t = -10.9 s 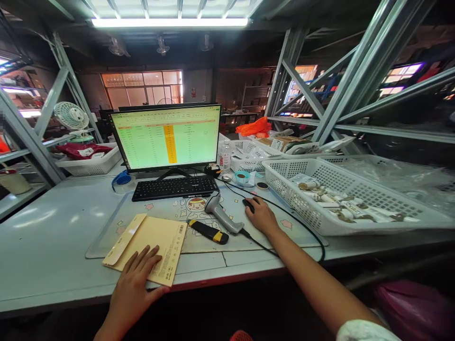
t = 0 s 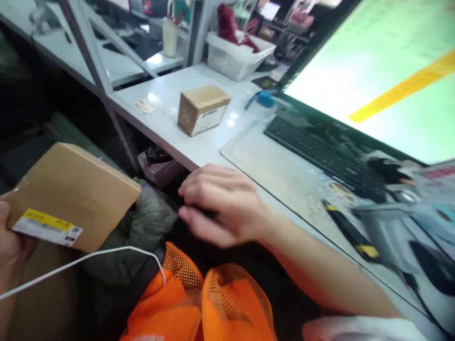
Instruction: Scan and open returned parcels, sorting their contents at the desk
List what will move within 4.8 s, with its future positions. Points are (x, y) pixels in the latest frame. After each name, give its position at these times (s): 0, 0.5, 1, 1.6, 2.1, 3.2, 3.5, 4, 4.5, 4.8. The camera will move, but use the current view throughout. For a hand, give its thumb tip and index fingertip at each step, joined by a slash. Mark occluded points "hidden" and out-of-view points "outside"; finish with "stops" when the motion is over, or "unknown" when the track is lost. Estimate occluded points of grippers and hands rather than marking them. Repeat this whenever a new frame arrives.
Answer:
grey barcode scanner: (390, 232) (390, 232) (390, 232) (400, 228) (431, 277) hidden hidden outside stops
black and yellow utility knife: (350, 232) (350, 232) (350, 232) (350, 232) (350, 232) (350, 232) (350, 232) (350, 232) (350, 219) (350, 229)
flat cardboard box with yellow and white label: hidden (290, 188) (292, 194) (319, 177) (326, 182) (288, 165) (289, 168) (293, 172) stops

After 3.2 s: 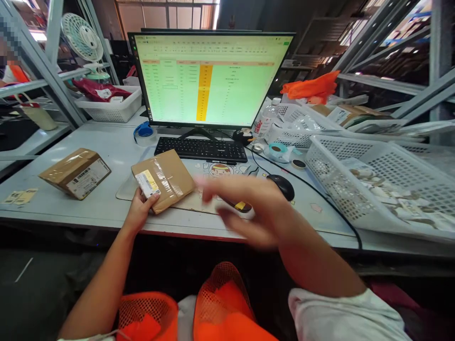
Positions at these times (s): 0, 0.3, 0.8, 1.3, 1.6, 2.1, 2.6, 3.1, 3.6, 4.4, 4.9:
black and yellow utility knife: (238, 205) (238, 205) (238, 205) (220, 190) (226, 196) (227, 195) (211, 187) (209, 186) (213, 202) (224, 217) (239, 219)
flat cardboard box with yellow and white label: (164, 180) (165, 181) (167, 184) (168, 183) (169, 184) (155, 168) (168, 195) (171, 192) (171, 192) (173, 184) (188, 201)
left hand: (159, 192)/(151, 183) (159, 191)/(152, 184) (160, 191)/(153, 185) (161, 192)/(155, 185) (162, 191)/(156, 186) (150, 191)/(141, 175) (160, 189)/(160, 177) (168, 172)/(168, 168) (165, 169)/(168, 168) (148, 170)/(152, 168) (191, 281)/(202, 266)
right hand: (220, 205)/(199, 184) (229, 162)/(226, 155) (223, 156)/(222, 150) (217, 188)/(216, 178) (215, 191)/(215, 182) (217, 192)/(218, 187) (205, 187)/(205, 183) (202, 183)/(202, 190) (202, 184)/(201, 189) (212, 192)/(213, 202) (230, 194)/(230, 202)

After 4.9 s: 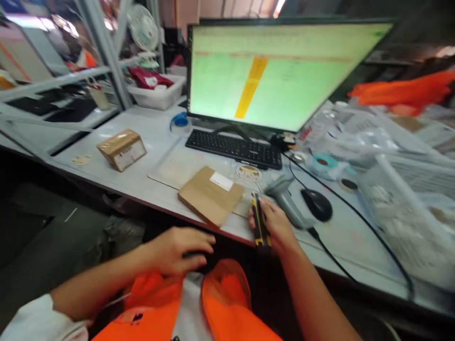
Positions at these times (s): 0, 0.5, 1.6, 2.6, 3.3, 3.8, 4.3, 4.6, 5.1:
black and yellow utility knife: (260, 225) (251, 223) (245, 190) (257, 202) hidden hidden hidden hidden (289, 224)
flat cardboard box with yellow and white label: (211, 195) (214, 191) (214, 189) (212, 189) (215, 194) (216, 193) (220, 174) (221, 176) (220, 180)
left hand: (203, 263)/(215, 255) (206, 215)/(209, 190) (206, 212)/(207, 194) (208, 212)/(208, 194) (207, 212)/(210, 194) (211, 207)/(210, 195) unknown
right hand: (256, 199)/(254, 206) (245, 199)/(239, 202) (241, 190)/(234, 186) (259, 205)/(258, 208) (210, 187)/(206, 177) (225, 162)/(219, 160) (227, 165)/(224, 161) (230, 153)/(232, 149) (232, 154)/(237, 150)

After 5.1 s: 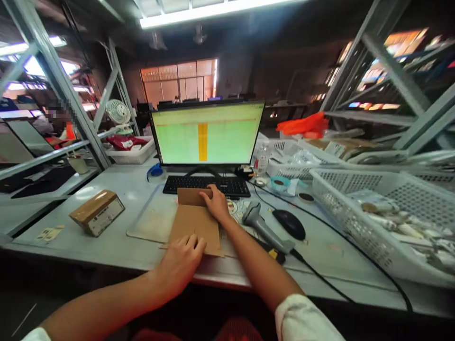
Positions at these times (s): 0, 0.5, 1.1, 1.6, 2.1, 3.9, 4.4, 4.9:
flat cardboard box with yellow and white label: (195, 224) (195, 235) (194, 234) (200, 231) (164, 230) hidden hidden hidden
cream flat product box: hidden hidden hidden (202, 232) hidden hidden (164, 229) (197, 253)
left hand: (190, 255)/(198, 250) (186, 227)/(191, 227) (184, 223)/(190, 218) (200, 232)/(193, 231) (165, 225)/(179, 222) unknown
right hand: (201, 195)/(205, 190) (210, 204)/(208, 199) (183, 244)/(188, 242) (226, 224)/(227, 217) (174, 207)/(188, 225) unknown

